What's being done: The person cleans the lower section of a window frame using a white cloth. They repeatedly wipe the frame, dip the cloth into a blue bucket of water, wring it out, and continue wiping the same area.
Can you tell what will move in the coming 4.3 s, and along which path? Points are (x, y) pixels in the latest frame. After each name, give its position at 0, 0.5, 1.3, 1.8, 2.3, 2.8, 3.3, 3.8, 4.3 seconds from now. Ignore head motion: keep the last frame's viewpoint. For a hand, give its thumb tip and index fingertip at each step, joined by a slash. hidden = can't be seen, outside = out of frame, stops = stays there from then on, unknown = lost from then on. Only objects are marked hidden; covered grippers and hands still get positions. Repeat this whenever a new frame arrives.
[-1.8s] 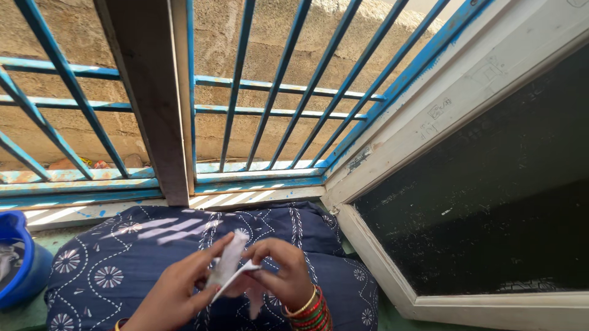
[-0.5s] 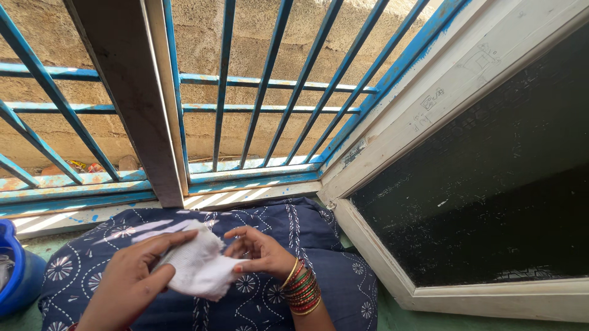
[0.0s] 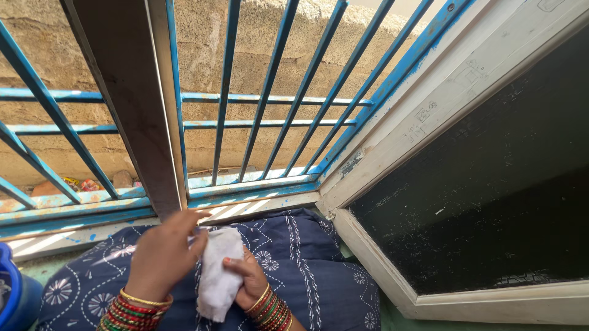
larger white cloth: (221, 272) (194, 181) (193, 191) (189, 193) (188, 190) (225, 214) (237, 228) (234, 236) (225, 232)
left hand: (205, 233)/(203, 217) (142, 180)/(131, 172) (134, 178)/(135, 172) (129, 176)/(130, 170) (130, 177)/(134, 173) (135, 178)/(140, 176) (233, 212)/(228, 188) (228, 213)/(223, 201) (215, 201)/(215, 193)
right hand: (225, 261)/(218, 241) (192, 197)/(192, 189) (196, 204)/(199, 193) (194, 204)/(196, 190) (195, 204)/(197, 197) (226, 215)/(221, 197) (244, 229)/(241, 193) (230, 228)/(239, 197) (230, 223)/(227, 210)

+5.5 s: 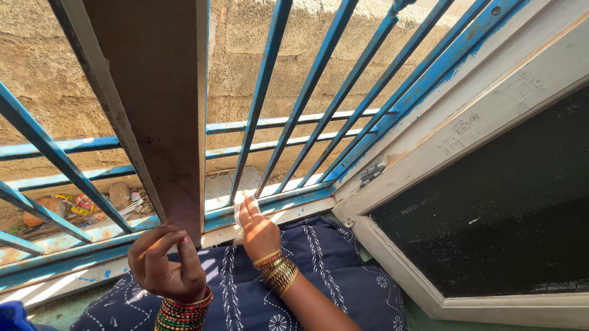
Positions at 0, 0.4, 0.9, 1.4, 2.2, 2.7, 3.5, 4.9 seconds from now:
larger white cloth: (241, 210) (234, 194) (226, 197) (230, 208) (254, 244) (252, 240) (240, 197) (242, 211)
left hand: (181, 233)/(181, 236) (202, 221)/(163, 217) (205, 221)/(146, 213) (227, 244)/(196, 243) (240, 241)/(241, 207) (243, 237)/(236, 225) (237, 220)/(233, 210) (212, 218)/(220, 201)
right hand: (246, 223)/(244, 208) (230, 218)/(235, 188) (233, 210)/(228, 186) (237, 225)/(238, 210) (252, 245)/(252, 219) (253, 249)/(247, 236) (245, 215)/(240, 199) (245, 231)/(235, 207)

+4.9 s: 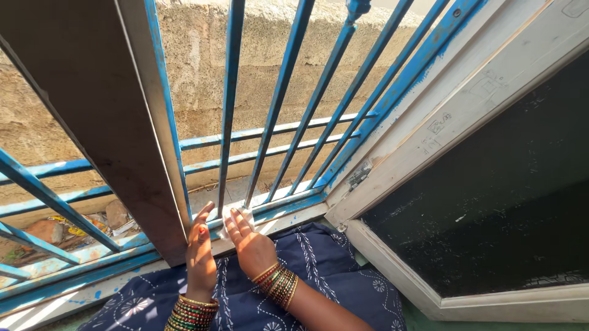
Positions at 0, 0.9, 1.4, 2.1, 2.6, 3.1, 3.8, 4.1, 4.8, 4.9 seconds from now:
larger white cloth: (236, 219) (236, 204) (264, 223) (251, 200) (253, 199) (253, 207) (258, 202) (255, 208) (256, 200) (251, 204)
left hand: (202, 228)/(212, 210) (205, 230)/(215, 217) (204, 229)/(215, 213) (215, 227)/(219, 214) stops
right hand: (239, 238)/(228, 216) (231, 220)/(227, 196) (269, 221)/(270, 203) (255, 211)/(248, 192) (252, 213)/(250, 199) (253, 223)/(251, 209) (262, 221)/(256, 198) (260, 226)/(250, 204) (254, 215)/(249, 200) (251, 221)/(245, 203)

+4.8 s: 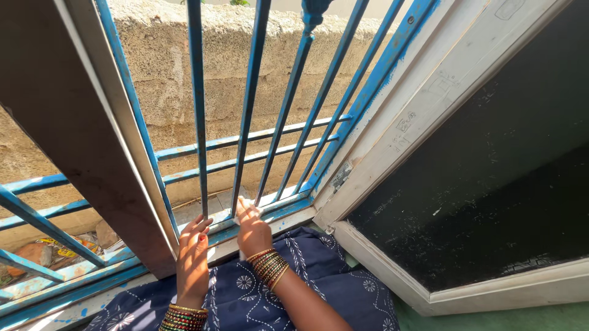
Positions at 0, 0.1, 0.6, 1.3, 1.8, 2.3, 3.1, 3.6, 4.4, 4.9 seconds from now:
larger white cloth: (245, 209) (240, 212) (245, 223) (269, 205) (264, 209) (269, 209) (261, 218) (271, 207) (259, 219) (289, 190)
right hand: (244, 223)/(238, 209) (241, 230)/(234, 212) (254, 237)/(240, 218) (268, 220)/(264, 205) (272, 223)/(263, 211) (278, 222)/(269, 206) (270, 222)/(260, 204) (276, 222)/(264, 204) (266, 221)/(257, 205) (290, 201)/(289, 189)

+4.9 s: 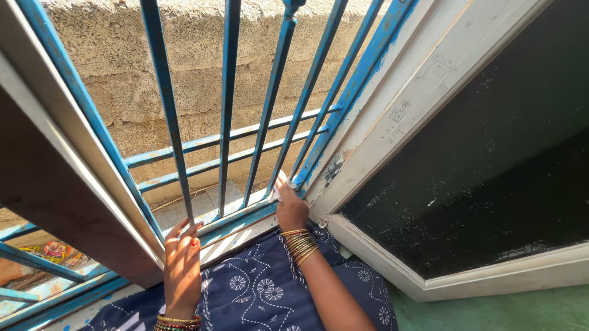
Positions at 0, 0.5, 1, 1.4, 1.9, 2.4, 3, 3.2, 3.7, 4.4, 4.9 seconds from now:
larger white cloth: (281, 186) (283, 191) (282, 185) (280, 189) (291, 203) (299, 186) (298, 184) (298, 182) (290, 201) outside outside
left hand: (194, 238)/(203, 228) (199, 238)/(206, 227) (199, 237)/(206, 229) (201, 237)/(207, 226) (197, 239)/(202, 228) (198, 240)/(203, 229) (201, 242)/(204, 231) (200, 242)/(204, 234) (203, 242)/(205, 233) outside outside
right hand: (282, 197)/(281, 185) (278, 206)/(278, 191) (280, 200)/(276, 186) (284, 200)/(278, 186) (297, 203)/(294, 189) (295, 203)/(291, 185) (291, 200)/(295, 179) (291, 195)/(289, 174) (293, 204)/(291, 184) outside outside

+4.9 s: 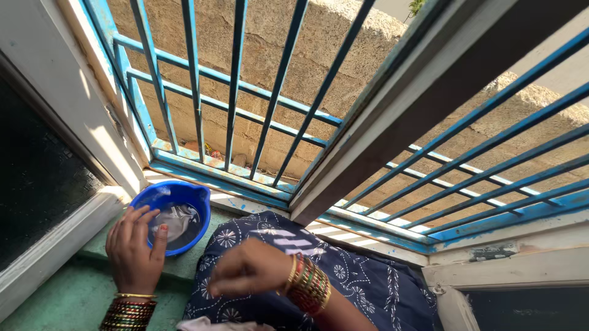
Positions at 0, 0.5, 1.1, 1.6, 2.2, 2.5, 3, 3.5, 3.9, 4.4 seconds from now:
small wet white cloth: (177, 222) (164, 219) (164, 224) (160, 220) (161, 208) (157, 202) (152, 209) (275, 231) (408, 283) (415, 285)
left hand: (164, 226)/(155, 212) (174, 224)/(154, 198) (177, 221)/(156, 198) (178, 221)/(156, 198) (176, 220)/(154, 196) (175, 219)/(149, 193) (175, 228)/(137, 195) (236, 244)/(229, 210) (357, 291)/(348, 279) (363, 308)/(337, 298)
right hand: (224, 292)/(222, 289) (174, 243)/(169, 234) (175, 246)/(174, 244) (157, 231)/(143, 213) (161, 213)/(157, 208) (151, 203)/(159, 209) (144, 210)/(160, 221) (264, 239)/(273, 227) (416, 287)/(422, 277) (420, 290)/(422, 278)

